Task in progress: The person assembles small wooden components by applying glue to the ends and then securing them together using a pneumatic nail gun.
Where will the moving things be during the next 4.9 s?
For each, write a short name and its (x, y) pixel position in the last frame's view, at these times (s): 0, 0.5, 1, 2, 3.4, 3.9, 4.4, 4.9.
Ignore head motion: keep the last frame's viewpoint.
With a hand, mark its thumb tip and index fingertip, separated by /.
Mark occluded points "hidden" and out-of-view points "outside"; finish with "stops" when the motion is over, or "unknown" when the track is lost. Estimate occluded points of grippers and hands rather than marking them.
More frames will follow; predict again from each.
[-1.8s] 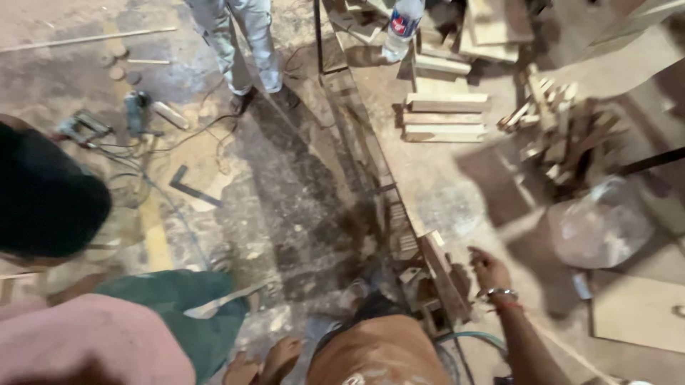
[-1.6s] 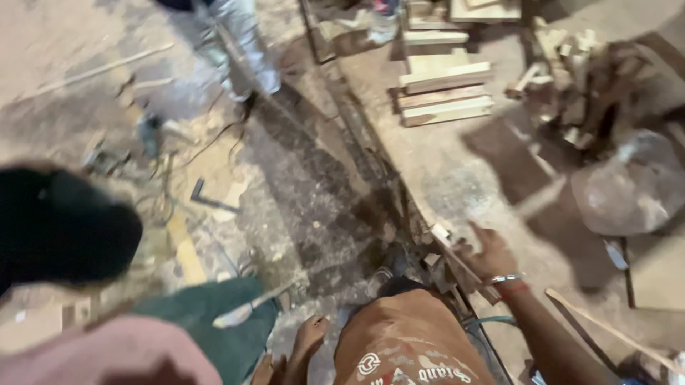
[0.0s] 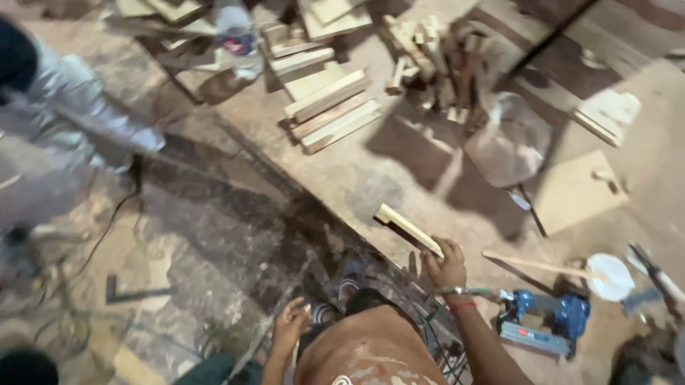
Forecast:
long pale wooden strip with end blocks: (410, 230) (400, 233) (392, 221) (418, 243) stops
small pale wooden block: (305, 310) (296, 298) (348, 294) (377, 301) (379, 266) (377, 273) (364, 292) (359, 298)
thin wooden glue stick: (538, 265) (538, 265) (538, 265) (578, 284) (491, 303) (485, 229) (461, 321) (420, 371)
left hand: (306, 308)/(303, 295) (291, 288)/(304, 289) (344, 284)/(354, 284) (378, 296)/(383, 284) (366, 272)/(379, 248) (372, 282)/(372, 265) (364, 307)/(356, 276) (364, 322)/(343, 285)
right hand: (428, 254)/(434, 238) (439, 293)/(446, 283) (425, 250)/(426, 243) (541, 276)/(534, 270) (465, 272)/(445, 260) (470, 206)/(454, 201) (438, 260)/(418, 244) (414, 295)/(394, 277)

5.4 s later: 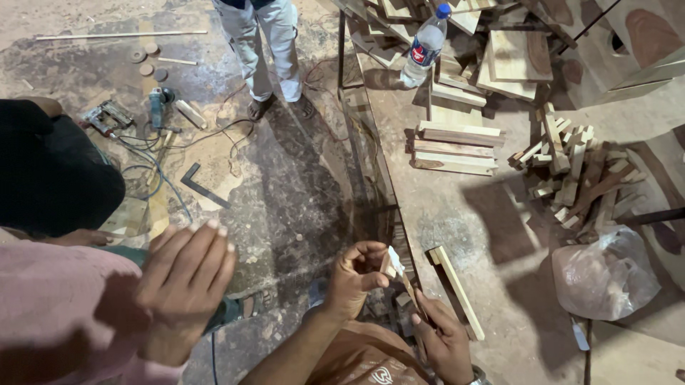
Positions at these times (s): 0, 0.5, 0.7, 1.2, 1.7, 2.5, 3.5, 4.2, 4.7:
long pale wooden strip with end blocks: (459, 292) (459, 292) (459, 292) (459, 292) (459, 292) (459, 292) (459, 292) (438, 255) (435, 243)
small pale wooden block: (389, 264) (390, 267) (391, 268) (388, 266) (387, 254) (406, 258) (435, 268) (435, 253) (457, 266)
thin wooden glue stick: (417, 305) (429, 304) (431, 300) (438, 295) (423, 302) outside outside stops
left hand: (389, 281)/(383, 250) (380, 281)/(381, 248) (381, 283)/(383, 248) (382, 280)/(381, 246) (385, 269)/(380, 236) (396, 262)/(407, 237) (428, 274)/(432, 251) (430, 261)/(440, 241) (459, 255)/(461, 263)
right hand: (415, 320)/(416, 293) (431, 322)/(432, 300) (432, 317)/(435, 295) (437, 313)/(440, 293) (425, 327)/(426, 301) outside (447, 325)/(461, 318) (437, 293)/(453, 280) (451, 295)/(468, 293)

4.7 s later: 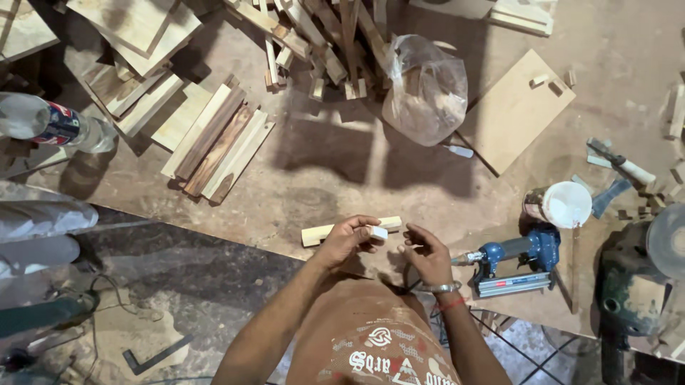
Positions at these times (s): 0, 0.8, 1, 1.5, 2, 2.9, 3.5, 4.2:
small pale wooden block: (378, 233) (394, 239) (379, 225) (370, 214) (381, 220) (395, 227) stops
left hand: (368, 229)/(377, 222) (391, 243)/(393, 237) (380, 227)/(382, 221) (371, 214)/(372, 213) (377, 221)/(379, 212) (399, 231)/(394, 223) stops
right hand: (402, 249)/(409, 225) (397, 249)/(406, 218) (413, 247)/(422, 219) (404, 214)/(405, 223) (391, 231)/(395, 211) (397, 236)/(397, 217) (400, 236)/(398, 217) (400, 235)/(404, 216)

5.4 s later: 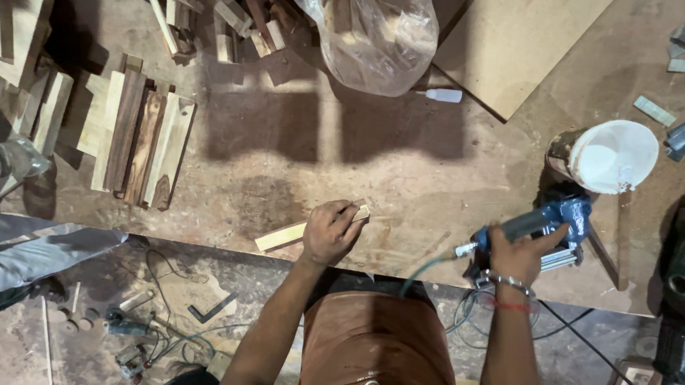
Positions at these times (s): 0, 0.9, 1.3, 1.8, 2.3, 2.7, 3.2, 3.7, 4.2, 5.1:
small pale wooden block: (362, 213) (364, 205) (362, 199) (363, 201) (360, 197) (362, 202) (363, 203) stops
blue pneumatic nail gun: (533, 232) (491, 270) (421, 315) (389, 297) (393, 292) (390, 291) (390, 285) stops
left hand: (363, 222)/(356, 209) (361, 214)/(357, 201) (357, 208)/(356, 197) (359, 215)/(356, 200) (357, 213)/(358, 197) (360, 214)/(356, 199) (351, 220)/(359, 204) (353, 223)/(361, 208) stops
right hand: (496, 223)/(568, 227) (483, 310)/(507, 264) (438, 323)/(445, 299) (407, 304)/(413, 277) (409, 301)/(414, 273) (407, 300)/(413, 271) (408, 299)/(413, 268) stops

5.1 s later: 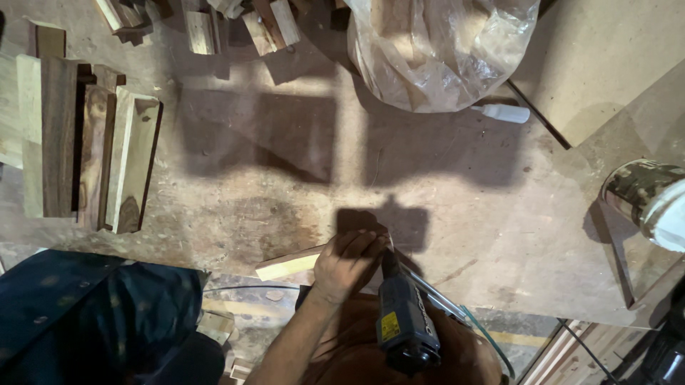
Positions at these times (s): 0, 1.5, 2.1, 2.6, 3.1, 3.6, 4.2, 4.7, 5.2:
long pale wooden strip with end blocks: (310, 261) (310, 261) (310, 261) (310, 261) (310, 261) (310, 261) (317, 234) (392, 212) (399, 218)
small pale wooden block: (384, 237) (370, 220) (384, 218) (399, 215) (405, 216) (396, 213) (388, 190) (445, 172) (453, 175)
blue pneumatic nail gun: (406, 318) (472, 261) (445, 265) (446, 262) (464, 259) (510, 224) (474, 220) (469, 236) (469, 236)
left hand: (372, 254)/(381, 240) (362, 251)/(362, 234) (361, 257)/(361, 242) (365, 256)/(366, 243) (373, 255)/(370, 243) (361, 264)/(365, 245) (345, 249)/(340, 218) (346, 266)/(326, 232) (358, 272)/(343, 247)
right hand: (425, 338)/(431, 297) (465, 303)/(469, 287) (426, 329)/(430, 305) (419, 325)/(428, 308) (436, 325)/(456, 322) (471, 272)/(531, 240) (440, 270)/(504, 229) (679, 315)/outside outside

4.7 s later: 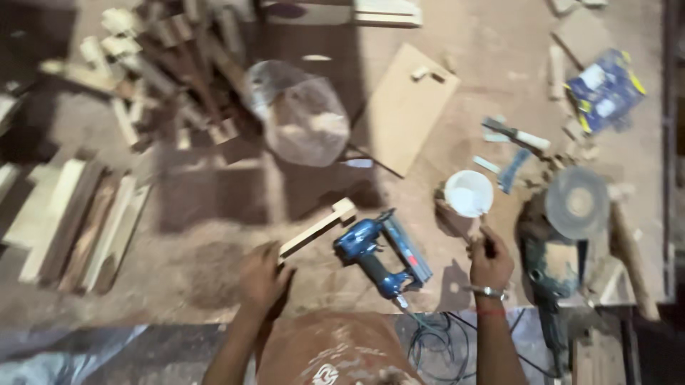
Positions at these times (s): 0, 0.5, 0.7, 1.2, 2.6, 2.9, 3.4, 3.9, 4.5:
long pale wooden strip with end blocks: (316, 229) (325, 240) (310, 238) stops
thin wooden glue stick: (474, 233) (474, 233) (474, 233) (474, 233) (473, 263) (461, 252) (378, 255) (358, 280) (348, 286)
small brownish wooden block: (438, 77) (438, 77) (447, 93) (396, 179) (312, 283) (310, 280) (279, 298) (280, 291) (281, 285)
left hand: (292, 267)/(276, 243) (302, 279)/(290, 261) (303, 292)/(287, 276) (376, 249)/(356, 216) (296, 284)/(318, 265) (297, 281)/(320, 261) (284, 319)/(271, 284) (290, 315)/(267, 277) (284, 313)/(272, 273)
right hand: (473, 239)/(479, 230) (446, 131)/(448, 118) (449, 101)/(460, 76) (411, 180)/(401, 182) (479, 247)/(460, 242) (459, 246)/(450, 237) (383, 265)/(376, 260) (365, 288)/(354, 279) (354, 294)/(344, 273)

